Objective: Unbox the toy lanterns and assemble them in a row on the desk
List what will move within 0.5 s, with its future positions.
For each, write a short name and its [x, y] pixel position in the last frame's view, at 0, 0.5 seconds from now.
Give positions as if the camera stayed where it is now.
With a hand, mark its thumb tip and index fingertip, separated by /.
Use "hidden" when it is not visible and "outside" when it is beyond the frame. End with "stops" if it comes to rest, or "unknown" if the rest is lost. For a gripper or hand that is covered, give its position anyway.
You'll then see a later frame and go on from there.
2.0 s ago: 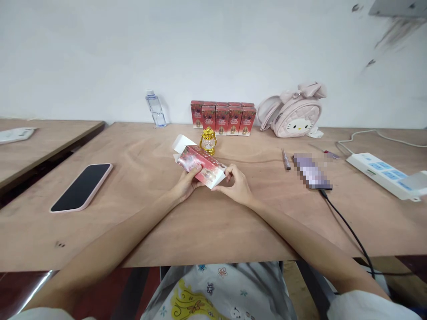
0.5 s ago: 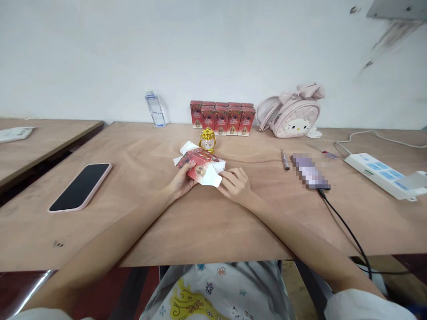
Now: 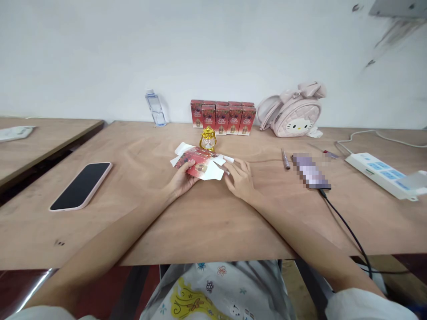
right hand: [226, 173]/[221, 164] [217, 180]/[216, 183]

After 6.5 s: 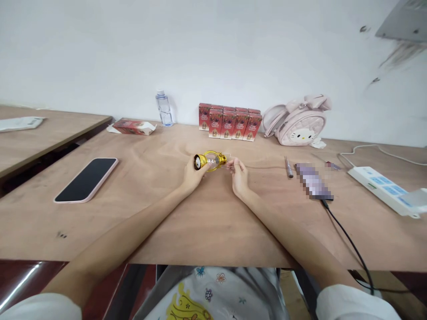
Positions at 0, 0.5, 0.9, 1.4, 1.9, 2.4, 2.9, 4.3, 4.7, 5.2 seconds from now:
gold toy lantern: [209, 161] [216, 167] [212, 165] [192, 154] [190, 153] [204, 167] [202, 167] [201, 167] [202, 168] [193, 159]
small white lantern base insert: [197, 163] [191, 160] [186, 159] [180, 157] [185, 156] [210, 167] [209, 167] [211, 169] [212, 169] [200, 160]
left hand: [211, 163]/[203, 161] [212, 164]/[207, 171] [208, 159]/[203, 164] [194, 152]/[185, 154] [199, 156]/[186, 152] [206, 167]/[207, 161] [205, 170]/[205, 165] [207, 170]/[209, 163] [206, 171]/[210, 164] [194, 165]/[197, 154]
right hand: [235, 159]/[230, 165] [223, 169]/[219, 172] [230, 160]/[228, 169] [247, 154]/[240, 158] [217, 163]/[212, 157] [212, 170]/[210, 166] [211, 171]/[210, 172] [213, 170]/[211, 171] [215, 169]/[212, 171] [216, 160]/[215, 164]

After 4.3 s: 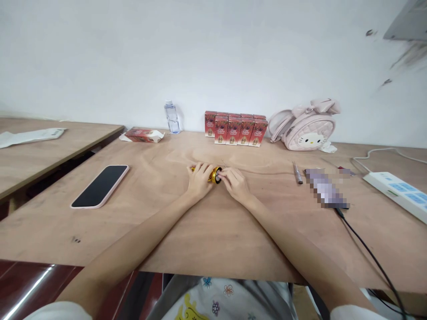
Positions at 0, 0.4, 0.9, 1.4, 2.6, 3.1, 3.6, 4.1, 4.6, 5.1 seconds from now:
gold toy lantern: [208, 173] [209, 173] [200, 164] [201, 167] [206, 169] [208, 170] [202, 166] [211, 168] [208, 172] [207, 171]
small white lantern base insert: [218, 175] [218, 175] [207, 165] [208, 167] [211, 171] [213, 171] [211, 167] [217, 168] [213, 174] [212, 172]
left hand: [214, 176]/[216, 169] [213, 177]/[217, 169] [201, 170]/[204, 160] [201, 170]/[206, 160] [206, 176]/[213, 164] [207, 176]/[212, 164] [207, 167]/[208, 160] [213, 175]/[212, 160] [213, 173]/[212, 166] [211, 171]/[209, 165]
right hand: [220, 176]/[218, 177] [222, 175]/[219, 177] [223, 166]/[222, 169] [222, 171]/[225, 164] [214, 175]/[211, 175] [214, 176]/[212, 176] [208, 175]/[211, 172] [213, 176]/[219, 168] [210, 185]/[212, 172] [210, 182]/[211, 171]

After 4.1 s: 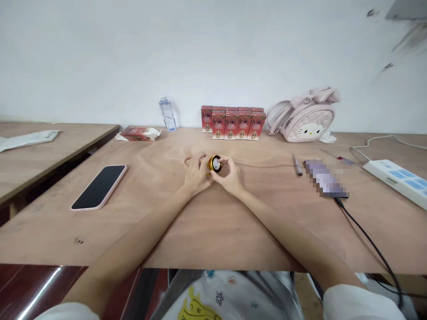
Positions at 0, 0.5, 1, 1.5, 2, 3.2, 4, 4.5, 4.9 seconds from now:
small white lantern base insert: [216, 164] [212, 170] [211, 168] [212, 168] [212, 168] [208, 166] stops
right hand: [212, 172]/[218, 164] [209, 181]/[211, 168] [210, 178]/[210, 167] [209, 177]/[213, 167] [217, 167]/[217, 168] [208, 168]/[209, 169] [209, 167]/[209, 168] [208, 167]/[207, 169] [209, 168]/[206, 172]

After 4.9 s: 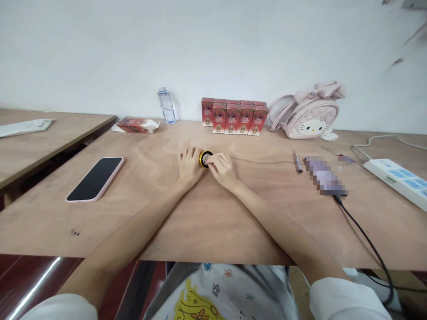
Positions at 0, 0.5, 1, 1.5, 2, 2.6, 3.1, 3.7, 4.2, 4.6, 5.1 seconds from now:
gold toy lantern: [202, 158] [202, 158] [202, 159] [201, 159] [202, 160] [194, 154] stops
left hand: [205, 159]/[203, 153] [205, 159]/[202, 153] [202, 159]/[202, 154] [202, 159]/[202, 155] [203, 160]/[203, 155] [202, 157]/[206, 156] [201, 156]/[206, 156] [202, 156]/[206, 154] [201, 156]/[205, 153] [202, 157]/[206, 155] [196, 154]/[202, 151]
right hand: [209, 162]/[205, 166] [209, 162]/[206, 164] [208, 162]/[205, 162] [208, 162]/[205, 163] [209, 163]/[207, 164] [204, 164]/[207, 162] [202, 164]/[207, 162] [202, 165]/[207, 162] [202, 166]/[206, 163] [203, 167]/[205, 164] [213, 158]/[213, 157]

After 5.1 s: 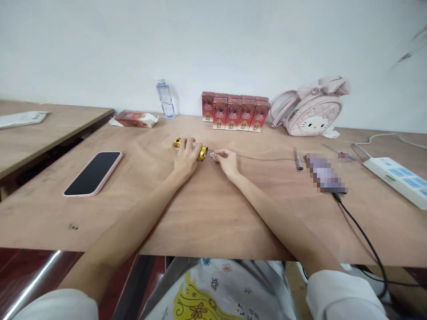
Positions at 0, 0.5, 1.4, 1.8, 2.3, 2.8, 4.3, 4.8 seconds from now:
gold toy lantern: [191, 148] [191, 149] [190, 149] [190, 149] [192, 149] [190, 148] [188, 141] [202, 127]
left hand: [196, 150]/[202, 147] [195, 151]/[202, 148] [192, 152]/[200, 148] [194, 152]/[200, 148] [194, 148]/[198, 145] [195, 149]/[200, 147] [189, 143]/[194, 138] [213, 140]/[216, 145]
right hand: [213, 154]/[213, 153] [213, 157]/[211, 154] [218, 164]/[212, 154] [218, 157]/[212, 152] [219, 157]/[215, 150] [214, 161]/[218, 149] stops

